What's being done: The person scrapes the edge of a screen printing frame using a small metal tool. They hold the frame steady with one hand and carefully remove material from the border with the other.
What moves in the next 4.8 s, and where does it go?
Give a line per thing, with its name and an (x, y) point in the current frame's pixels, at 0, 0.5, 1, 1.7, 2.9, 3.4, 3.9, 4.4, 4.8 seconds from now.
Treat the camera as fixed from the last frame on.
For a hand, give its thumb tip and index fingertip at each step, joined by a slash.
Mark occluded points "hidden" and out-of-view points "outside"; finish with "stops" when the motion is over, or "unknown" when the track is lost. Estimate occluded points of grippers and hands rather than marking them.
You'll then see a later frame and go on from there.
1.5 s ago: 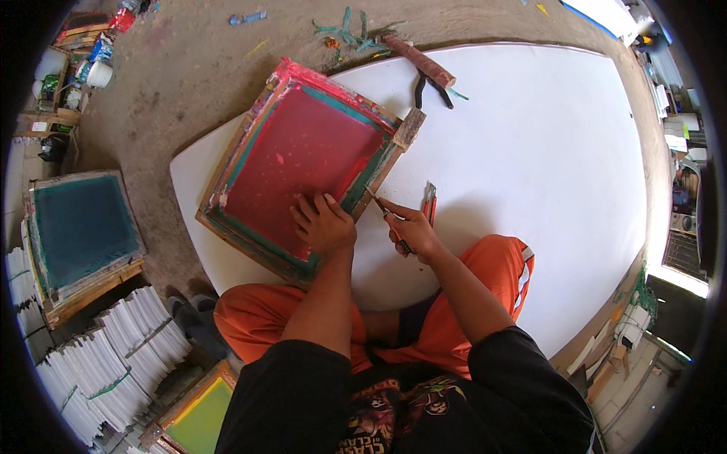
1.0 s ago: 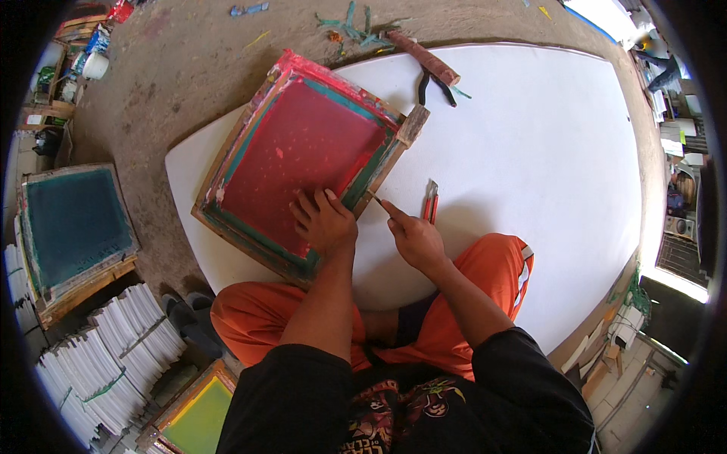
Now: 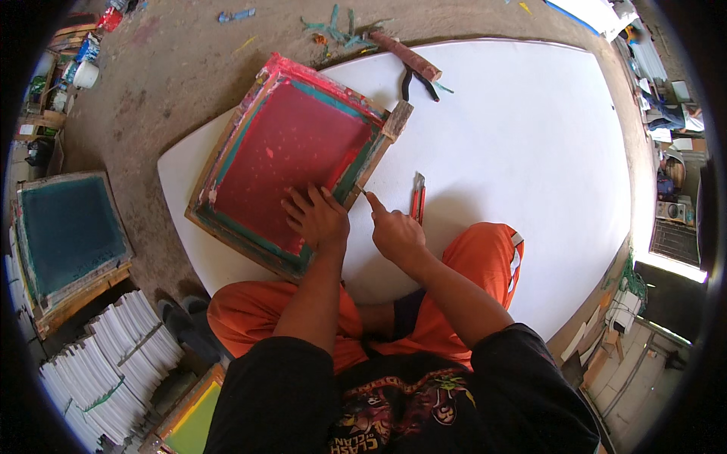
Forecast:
small metal scraping tool with red and black handle: (377, 208) (377, 212) (380, 219) (373, 209) (376, 219) (380, 203) (380, 202) (384, 193) (382, 209)
left hand: (324, 192)/(307, 184) (324, 192)/(306, 185) (322, 192)/(305, 185) (324, 192)/(308, 185) (324, 190)/(307, 184) (322, 191)/(306, 184) (321, 190)/(305, 184) (320, 190)/(303, 186) (337, 207)/(316, 194)
right hand: (377, 219)/(374, 198) (372, 216)/(368, 199) (379, 210)/(371, 199) (378, 223)/(370, 199) (372, 212)/(365, 199) (382, 214)/(372, 193) (384, 213)/(369, 194) (393, 205)/(372, 186) (392, 221)/(376, 200)

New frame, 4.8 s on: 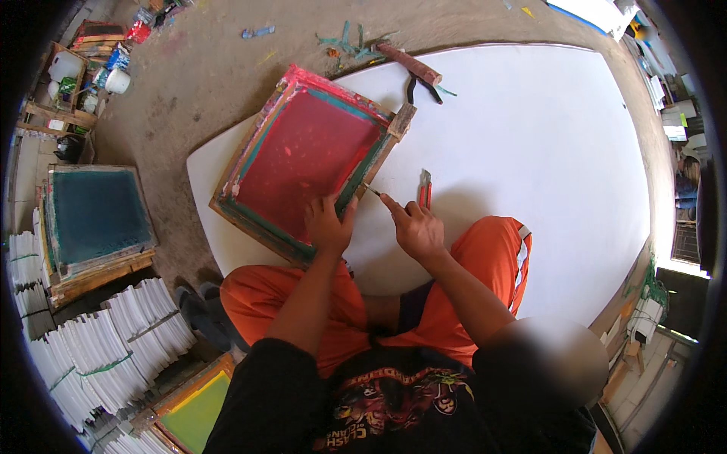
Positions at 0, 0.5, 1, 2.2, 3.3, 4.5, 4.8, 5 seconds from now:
left hand: (349, 203)/(330, 192) (346, 226)/(330, 214) (329, 212)/(301, 211) (350, 217)/(319, 207) stops
right hand: (399, 215)/(384, 195) (397, 230)/(392, 209) (384, 224)/(380, 204) (390, 221)/(384, 200) (384, 222)/(379, 202) (391, 225)/(384, 206) stops

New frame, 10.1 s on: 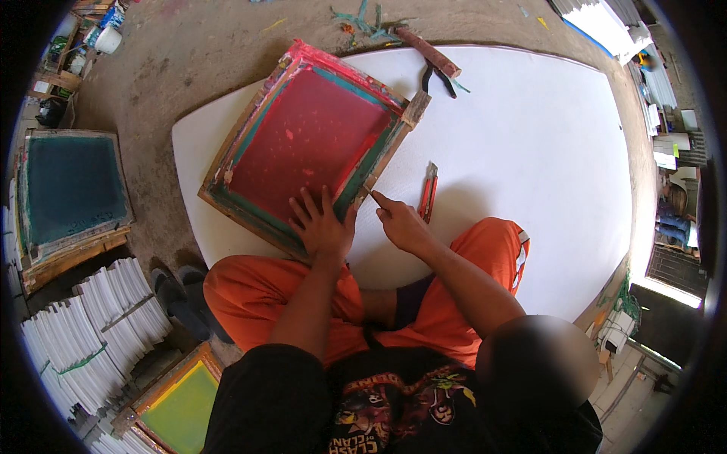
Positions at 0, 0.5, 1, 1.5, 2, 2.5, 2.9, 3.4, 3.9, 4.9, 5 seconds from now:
right hand: (382, 213)/(376, 187) (384, 216)/(378, 191) (376, 217)/(374, 191) (376, 215)/(372, 191) (381, 209)/(374, 193) (389, 210)/(375, 188) (394, 205)/(374, 185) (383, 217)/(373, 190) (382, 220)/(380, 198) (388, 229)/(382, 206) (384, 229)/(378, 207)

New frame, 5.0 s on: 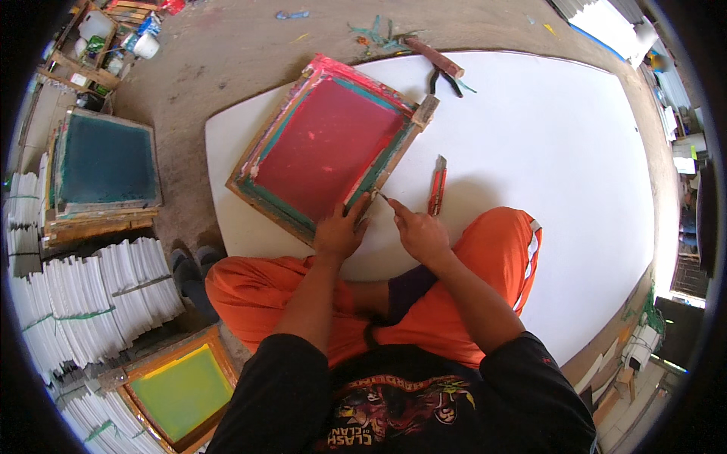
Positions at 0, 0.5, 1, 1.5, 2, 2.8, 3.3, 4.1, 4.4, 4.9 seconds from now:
left hand: (366, 221)/(366, 193) (366, 222)/(362, 192) (365, 227)/(358, 200) (363, 226)/(355, 199) (363, 226)/(356, 200) (362, 224)/(353, 203) (363, 228)/(355, 205) (361, 224)/(355, 202) stops
right hand: (397, 221)/(393, 201) (398, 220)/(393, 199) (396, 218)/(388, 195) (398, 216)/(391, 195) (395, 211)/(392, 202) (397, 221)/(391, 205) (392, 224)/(388, 205) (384, 223)/(385, 203) stops

